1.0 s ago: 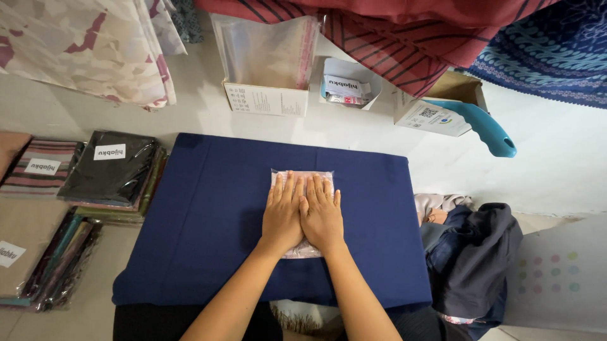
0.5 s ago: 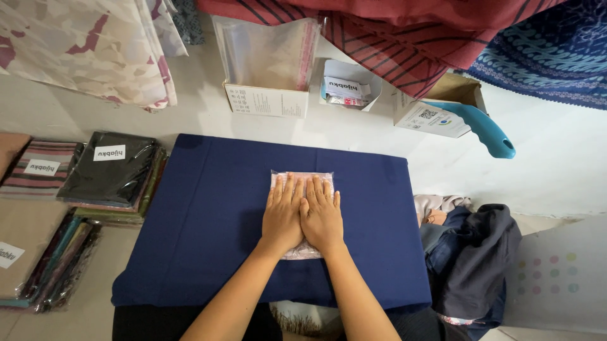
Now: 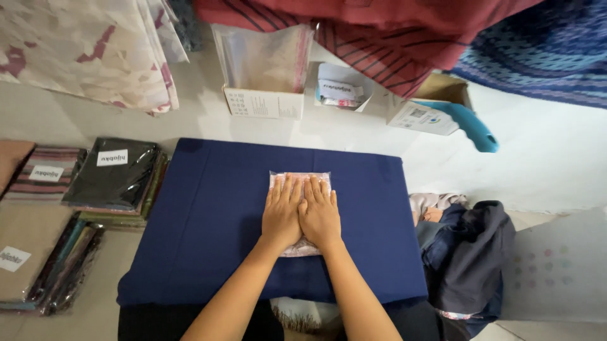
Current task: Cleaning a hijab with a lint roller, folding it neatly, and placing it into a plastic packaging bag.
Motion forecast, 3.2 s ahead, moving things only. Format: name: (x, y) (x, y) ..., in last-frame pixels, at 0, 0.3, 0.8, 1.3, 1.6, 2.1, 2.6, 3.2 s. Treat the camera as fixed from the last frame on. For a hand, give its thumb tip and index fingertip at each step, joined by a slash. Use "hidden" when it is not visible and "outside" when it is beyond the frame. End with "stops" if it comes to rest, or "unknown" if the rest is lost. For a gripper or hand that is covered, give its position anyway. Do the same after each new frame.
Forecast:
pink patterned hijab in clear plastic bag: (300, 214) (300, 214) (305, 204) (312, 233) (311, 232) (308, 238) (308, 238) (301, 232)
left hand: (303, 204)/(300, 180) (292, 219)/(286, 198) (292, 241)/(288, 230) (300, 181)/(286, 171) (297, 186)/(283, 172) (308, 223)/(305, 199) (305, 224)/(304, 200) (309, 203)/(307, 186)
right hand: (304, 202)/(306, 181) (307, 196)/(311, 181) (321, 256)/(320, 228) (337, 197)/(346, 191) (331, 200)/(343, 186) (312, 223)/(319, 198) (311, 223)/(317, 200) (325, 218)/(338, 193)

